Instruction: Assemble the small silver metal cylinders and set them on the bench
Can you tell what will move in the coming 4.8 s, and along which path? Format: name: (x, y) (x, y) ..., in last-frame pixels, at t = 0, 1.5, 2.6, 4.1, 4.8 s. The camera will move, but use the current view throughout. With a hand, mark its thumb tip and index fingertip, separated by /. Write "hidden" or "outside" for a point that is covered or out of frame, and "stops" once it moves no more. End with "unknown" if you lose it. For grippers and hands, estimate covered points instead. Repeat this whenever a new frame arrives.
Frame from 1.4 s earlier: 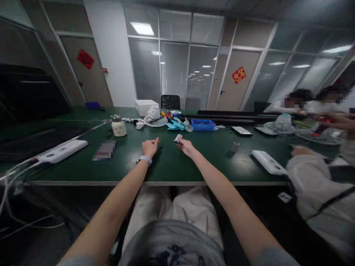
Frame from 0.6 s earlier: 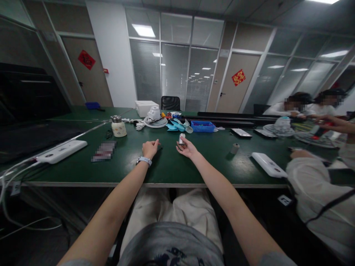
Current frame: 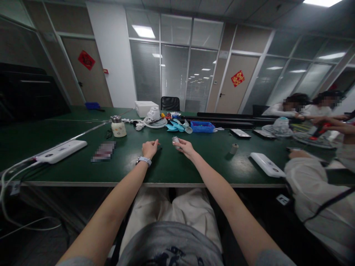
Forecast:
small silver metal cylinder: (176, 140) (223, 144) stops
small silver metal cylinder: (234, 149) (234, 149) hidden (178, 139) (170, 145)
left hand: (158, 140)/(158, 144) (156, 140)/(157, 143) (155, 141)/(155, 143) (164, 140)/(162, 140) (168, 141)/(169, 141)
right hand: (173, 143)/(175, 139) (207, 137)/(212, 131) (226, 137)/(225, 138) (173, 143)/(179, 134) (165, 148)/(169, 141)

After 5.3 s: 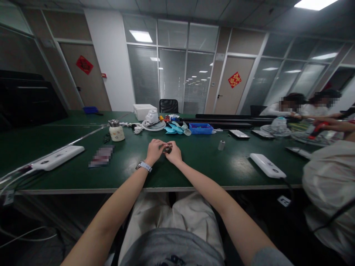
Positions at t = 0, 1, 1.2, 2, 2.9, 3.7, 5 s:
small silver metal cylinder: (168, 149) (170, 147) (174, 147) (180, 141) (183, 142) (215, 143) hidden
left hand: (166, 145)/(167, 145) (160, 144)/(160, 143) (162, 150)/(162, 146) (153, 145)/(154, 149) (154, 146)/(156, 150) (155, 146)/(156, 151) (142, 143)/(144, 148)
right hand: (164, 153)/(167, 144) (165, 152)/(170, 144) (168, 151)/(175, 143) (184, 137)/(179, 139) (180, 144)/(181, 137) (211, 144)/(215, 141) (212, 137)/(213, 138)

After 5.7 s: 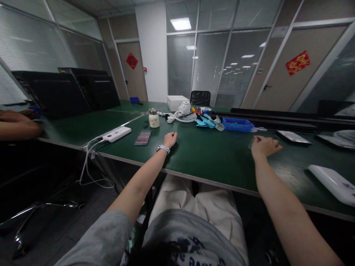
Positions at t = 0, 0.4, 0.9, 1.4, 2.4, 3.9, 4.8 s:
small silver metal cylinder: hidden hidden (268, 147) (210, 137) (200, 139) (208, 136) (208, 137)
left hand: (176, 133)/(177, 139) (177, 134)/(177, 139) (178, 134)/(178, 140) (193, 134)/(193, 133) unknown
right hand: (257, 138)/(257, 138) (259, 139)/(259, 140) (260, 146)/(269, 146) (203, 139)/(206, 135) (192, 143)/(196, 139) (207, 135)/(205, 135) (202, 140)/(204, 132)

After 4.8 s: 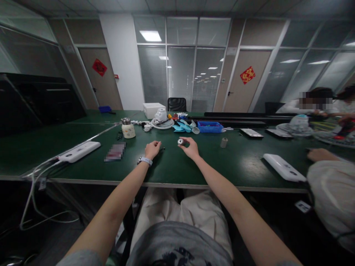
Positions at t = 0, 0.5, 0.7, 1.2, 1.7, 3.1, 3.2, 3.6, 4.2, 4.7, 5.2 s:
small silver metal cylinder: (182, 143) (183, 141) (185, 141) (186, 144) (188, 143) (185, 142) (185, 142) (185, 141) (187, 144) (188, 144) (190, 145)
right hand: (179, 145)/(180, 138) (183, 139)/(185, 137) (186, 139)/(183, 139) (186, 139)/(183, 141) (190, 140)/(183, 141) stops

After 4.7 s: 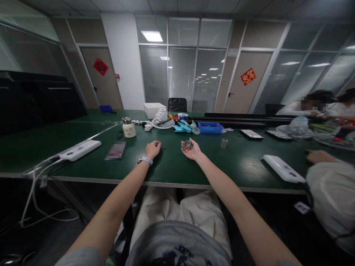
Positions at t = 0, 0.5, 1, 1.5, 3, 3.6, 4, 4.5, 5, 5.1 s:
small silver metal cylinder: (189, 144) (190, 146) (188, 145) (187, 143) (183, 140) (233, 140) (245, 147) stops
right hand: (190, 139)/(184, 140) (190, 139)/(185, 140) (189, 139)/(183, 141) (188, 138)/(184, 140) (178, 143)/(181, 140) (228, 139)/(234, 137) (240, 146)/(245, 146) (201, 140)/(201, 136) (162, 148)/(165, 148) (168, 144)/(169, 145)

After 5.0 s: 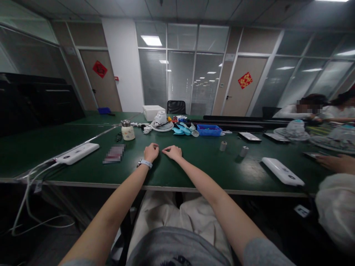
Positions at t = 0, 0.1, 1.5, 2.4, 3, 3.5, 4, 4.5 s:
small silver metal cylinder: (223, 146) (223, 146) (223, 146) (223, 146) (175, 147) (176, 149) (175, 150) (181, 148)
tiny dark screw: (166, 148) (166, 147) hidden (239, 138) stops
left hand: (157, 147)/(158, 146) (155, 148)/(159, 148) (156, 150)/(159, 152) (157, 151)/(160, 152) (170, 144)/(171, 143) (172, 146)/(173, 144) (171, 144)/(168, 143) (165, 150)/(163, 150)
right hand: (161, 151)/(164, 151) (167, 147)/(168, 147) (248, 147)/(247, 146) (220, 147)/(224, 145) (171, 152)/(173, 147) (173, 152)/(174, 146) (172, 154)/(174, 149) (176, 151)/(180, 147)

